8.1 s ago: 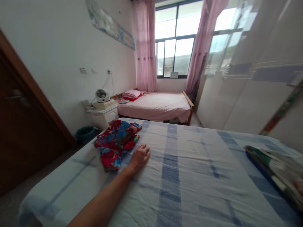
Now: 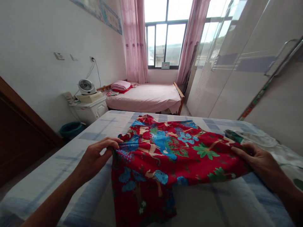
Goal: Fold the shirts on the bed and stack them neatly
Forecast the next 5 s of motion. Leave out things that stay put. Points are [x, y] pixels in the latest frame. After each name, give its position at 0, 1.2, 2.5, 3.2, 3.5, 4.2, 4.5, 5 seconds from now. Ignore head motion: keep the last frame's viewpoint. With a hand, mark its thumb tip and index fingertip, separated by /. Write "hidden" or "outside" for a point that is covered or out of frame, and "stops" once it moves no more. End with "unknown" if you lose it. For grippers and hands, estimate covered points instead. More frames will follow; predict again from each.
red and blue patterned shirt: [170, 158] [162, 156] [162, 157] [168, 103] [170, 137] stops
left hand: [115, 150]/[117, 152] [122, 138]/[122, 135] [120, 128]/[123, 124] [123, 101]/[125, 97] [127, 147]/[131, 141] [127, 144]/[131, 142] [128, 148]/[131, 146] [148, 155]/[149, 143]
right hand: [232, 149]/[232, 151] [200, 137]/[203, 136] [203, 128]/[201, 121] [234, 112]/[235, 107] [217, 150]/[213, 146] [221, 149]/[219, 145] [220, 152]/[220, 148] [171, 154]/[169, 143]

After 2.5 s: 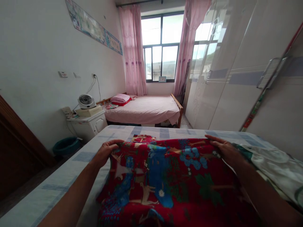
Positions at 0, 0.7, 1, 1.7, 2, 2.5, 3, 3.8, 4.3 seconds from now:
red and blue patterned shirt: [168, 180] [171, 118] [174, 154] [174, 155] [173, 156] [175, 156] [177, 155] stops
left hand: [120, 147]/[123, 142] [124, 119]/[127, 114] [129, 169]/[133, 160] [128, 166]/[133, 162] [129, 169]/[133, 167] [152, 177]/[152, 162] [139, 152]/[139, 149] [137, 155]/[139, 153] [131, 155]/[136, 155]
right hand: [209, 143]/[205, 135] [239, 125]/[240, 121] [228, 169]/[222, 163] [232, 167]/[228, 161] [231, 170]/[230, 164] [178, 175]/[174, 161] [174, 156]/[174, 159] [170, 158]/[166, 154] [173, 160]/[169, 163]

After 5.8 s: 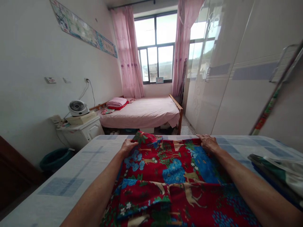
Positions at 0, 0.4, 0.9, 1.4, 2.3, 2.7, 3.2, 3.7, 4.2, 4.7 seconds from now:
red and blue patterned shirt: [173, 177] [179, 185] [180, 190] [180, 188] [178, 188] [173, 186] [173, 183] [179, 184] [184, 185] [182, 185]
left hand: [139, 143]/[138, 144] [132, 154]/[136, 152] [134, 168]/[136, 169] [127, 175]/[132, 164] [143, 177]/[141, 163] [142, 177]/[140, 164] [142, 177]/[139, 164] [141, 178]/[139, 165] [117, 178]/[112, 183] [126, 188]/[124, 186]
right hand: [202, 142]/[196, 138] [219, 149]/[215, 148] [233, 172]/[226, 171] [233, 173]/[226, 172] [155, 176]/[157, 160] [236, 169]/[238, 171] [242, 173]/[242, 176] [193, 164]/[194, 155] [164, 187]/[164, 167] [158, 194]/[160, 174]

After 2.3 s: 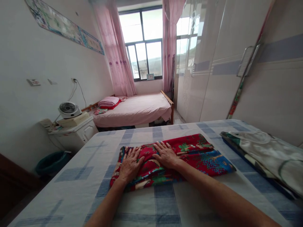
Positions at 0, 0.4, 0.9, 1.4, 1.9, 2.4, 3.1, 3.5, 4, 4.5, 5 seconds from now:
red and blue patterned shirt: [170, 161] [167, 161] [167, 160] [172, 160] [175, 159] [174, 160] [177, 157] [194, 155] [196, 157] [197, 156] [200, 154]
left hand: [143, 157]/[141, 148] [142, 158]/[140, 149] [142, 158]/[139, 150] [142, 158]/[139, 150] [123, 159]/[119, 165] [131, 164]/[129, 166] [143, 150]/[141, 146] [207, 136]/[204, 141] [195, 145]/[194, 146] [185, 168]/[189, 162] [184, 169]/[186, 165]
right hand: [152, 155]/[153, 145] [211, 142]/[213, 144] [215, 145]/[215, 148] [182, 144]/[183, 138] [160, 160]/[159, 147] [156, 166]/[156, 153] [160, 160]/[157, 152] [210, 140]/[199, 140] [218, 143]/[208, 140] [218, 146]/[215, 149] [214, 134]/[212, 140]

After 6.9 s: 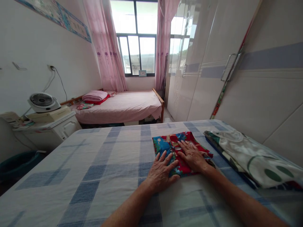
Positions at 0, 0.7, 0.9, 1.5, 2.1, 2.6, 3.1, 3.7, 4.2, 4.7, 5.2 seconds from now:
red and blue patterned shirt: [182, 154] [179, 154] [181, 154] [175, 147] [181, 174] [223, 113] [245, 153] [250, 151] [255, 153] stops
left hand: [179, 178]/[179, 162] [164, 145]/[161, 139] [169, 146]/[168, 140] [161, 133]/[158, 126] outside/[187, 191] [165, 206]/[174, 203] [164, 208]/[174, 203] [163, 207]/[173, 203] [164, 207]/[173, 203] [163, 207]/[171, 202] unknown
right hand: [179, 151]/[178, 142] [197, 150]/[196, 144] [198, 149]/[194, 146] [172, 207]/[162, 193] [194, 178]/[190, 167] [235, 108]/[237, 103] [283, 156]/[264, 156] [275, 150]/[276, 147] [242, 157]/[244, 144] [227, 141]/[224, 134] [228, 133]/[227, 127]

